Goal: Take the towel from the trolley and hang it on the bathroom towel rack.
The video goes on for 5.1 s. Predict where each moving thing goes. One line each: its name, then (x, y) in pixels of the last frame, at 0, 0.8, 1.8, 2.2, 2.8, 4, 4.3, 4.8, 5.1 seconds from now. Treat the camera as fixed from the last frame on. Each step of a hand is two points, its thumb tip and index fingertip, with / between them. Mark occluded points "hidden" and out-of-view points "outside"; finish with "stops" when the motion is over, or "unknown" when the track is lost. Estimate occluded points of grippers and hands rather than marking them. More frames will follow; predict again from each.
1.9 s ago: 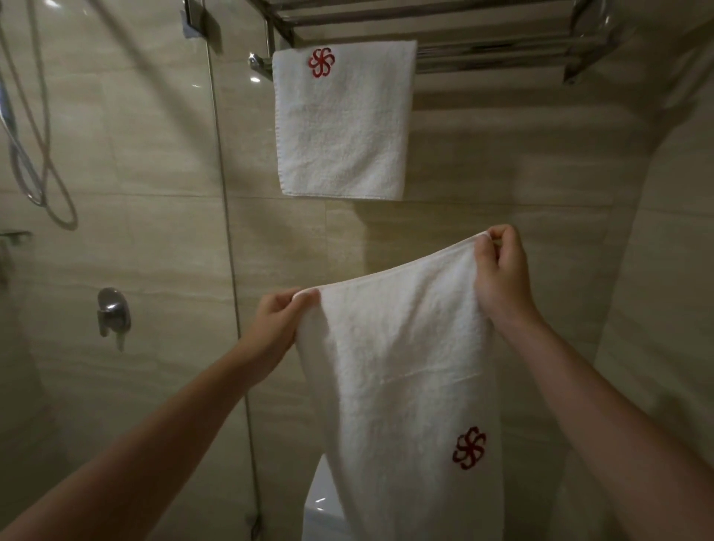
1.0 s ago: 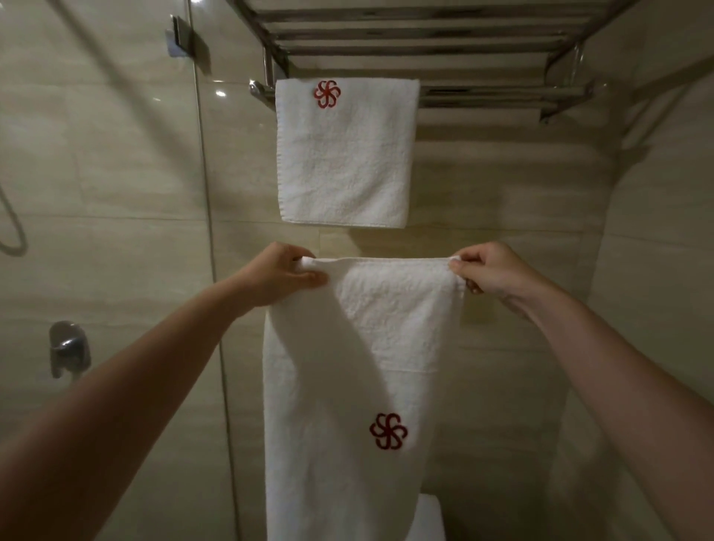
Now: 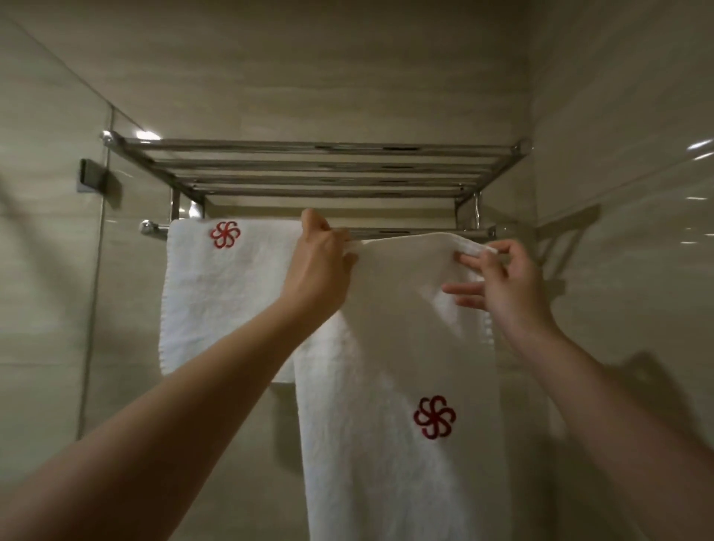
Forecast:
white hand towel with red flower logo: (399, 396) (428, 313) (434, 321) (445, 333) (396, 317) (411, 322) (406, 311) (412, 315) (413, 312)
left hand: (356, 245)/(349, 235) (385, 201)/(390, 192) (385, 250)/(350, 238) (408, 259)/(396, 261) (364, 219)/(336, 208) (389, 211)/(373, 218) (397, 204)/(393, 219) (401, 212)/(389, 233) (403, 218)/(395, 224)
right hand: (486, 244)/(483, 247) (424, 233)/(441, 190) (425, 209)/(431, 217) (428, 212)/(430, 223) (477, 222)/(468, 207) (439, 216)/(438, 229) (424, 219)/(427, 229) (426, 211)/(440, 239) (430, 216)/(436, 236)

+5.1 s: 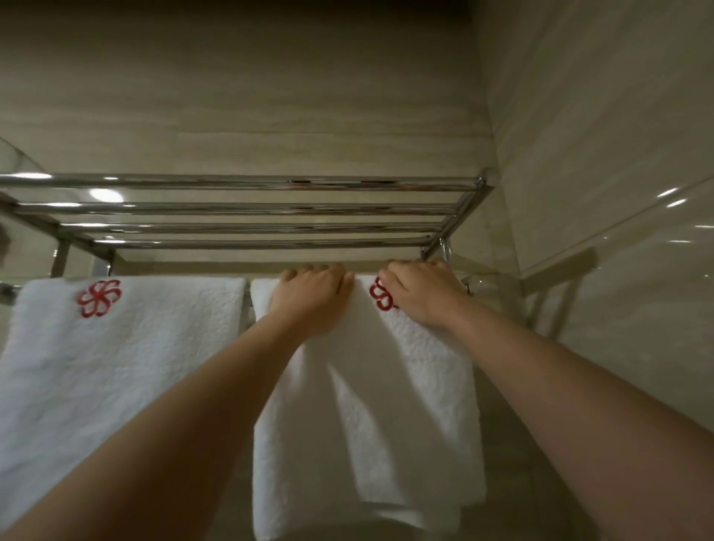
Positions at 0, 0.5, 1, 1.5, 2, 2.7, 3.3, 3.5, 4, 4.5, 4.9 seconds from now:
white hand towel with red flower logo: (368, 396) (368, 407) (342, 400) (342, 400) (342, 400) hidden hidden hidden hidden hidden hidden
left hand: (348, 269)/(342, 277) (377, 306)/(368, 272) (282, 416)/(278, 432) unknown
right hand: (382, 265)/(393, 290) (395, 291)/(390, 271) (325, 371)/(339, 386) unknown

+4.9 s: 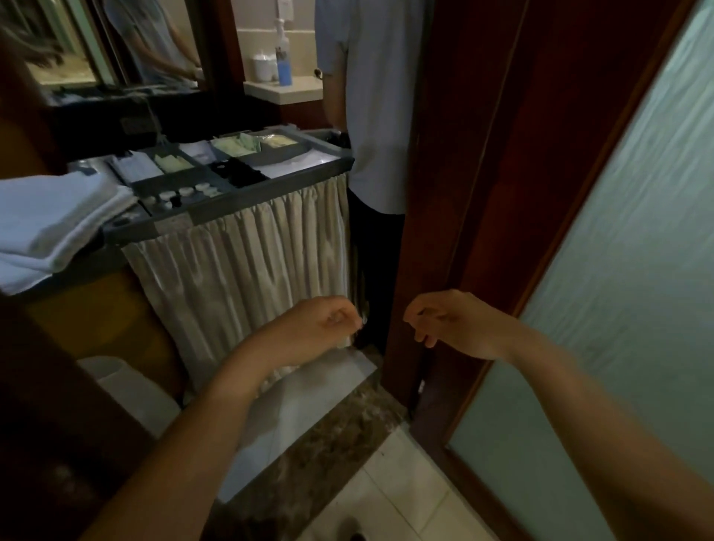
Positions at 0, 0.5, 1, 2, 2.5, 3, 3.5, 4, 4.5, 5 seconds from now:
folded white waffle-textured towel: (56, 212) (56, 212) (56, 212) (56, 212) (56, 212) (20, 201) (22, 197) (43, 193) (36, 170) (43, 179)
left hand: (361, 317)/(367, 321) (331, 217)/(336, 221) (253, 169)/(255, 172) (22, 190)/(8, 192) outside outside outside/(8, 229) outside/(12, 198) (31, 169)/(37, 170) outside
right hand: (409, 315)/(400, 323) (370, 212)/(363, 218) (282, 172)/(277, 175) (86, 166)/(77, 167) (40, 183)/(40, 172) (44, 179)/(52, 172) (52, 174)/(60, 174) (76, 167)/(75, 163) (35, 163)/(24, 166) (43, 164)/(37, 176)

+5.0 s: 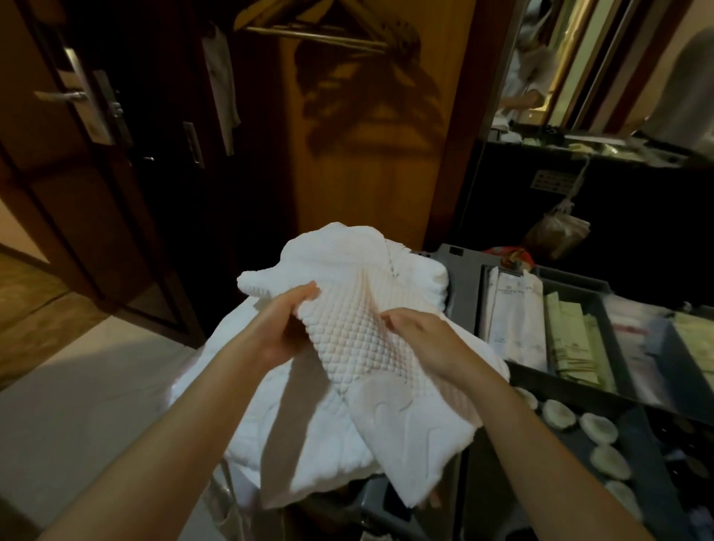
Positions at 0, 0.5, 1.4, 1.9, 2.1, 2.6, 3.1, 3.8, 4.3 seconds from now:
folded white waffle-textured towel: (368, 346) (364, 222) (299, 224) (231, 316) (143, 532) hidden hidden hidden hidden
left hand: (323, 281)/(335, 290) (320, 184)/(343, 182) (230, 197)/(264, 190) (127, 368)/(105, 288) unknown
right hand: (390, 312)/(373, 321) (455, 229)/(428, 223) (389, 204)/(373, 211) (394, 247)/(342, 240) (346, 347)/(300, 349) unknown

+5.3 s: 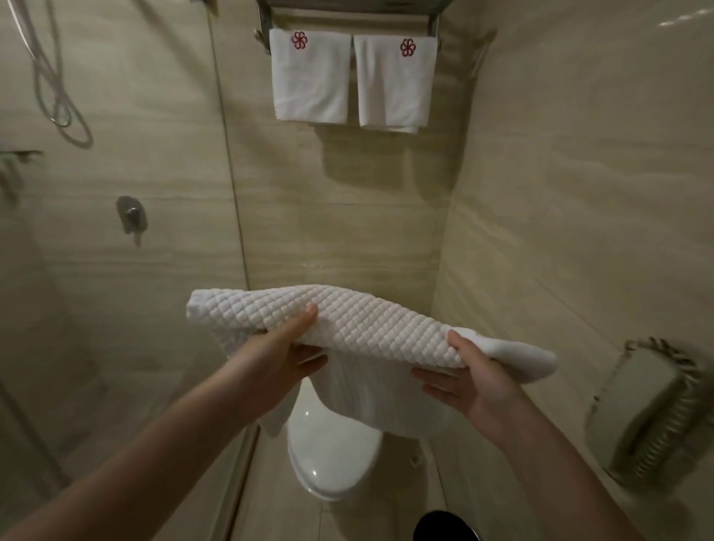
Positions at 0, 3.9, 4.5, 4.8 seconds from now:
folded white waffle-textured towel: (363, 340) outside outside outside
left hand: (320, 308)/(326, 302) outside outside outside
right hand: (440, 334)/(426, 335) outside outside outside

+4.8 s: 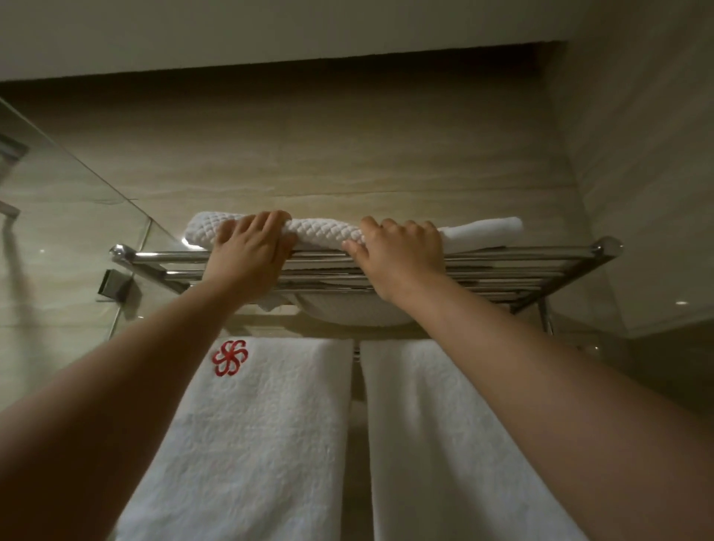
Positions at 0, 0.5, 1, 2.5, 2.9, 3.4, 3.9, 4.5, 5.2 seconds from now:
folded white waffle-textured towel: (351, 236) (337, 238) (345, 241) (354, 238) (361, 238) (360, 240) (360, 237) (369, 236) (338, 240)
left hand: (293, 234)/(290, 224) (281, 238)/(269, 226) (290, 236)/(276, 239) (330, 246)/(306, 240) (326, 248)/(306, 236) (323, 241)/(300, 244) (320, 243)/(297, 249) (317, 242)/(300, 246) (331, 238)/(314, 236)
right hand: (343, 234)/(362, 222) (340, 229)/(357, 229) (366, 258)/(358, 228) (326, 306)/(337, 277) (342, 293)/(371, 276) (275, 323)/(273, 295) (273, 306)/(284, 291) (249, 321)/(256, 295) (353, 262)/(355, 254)

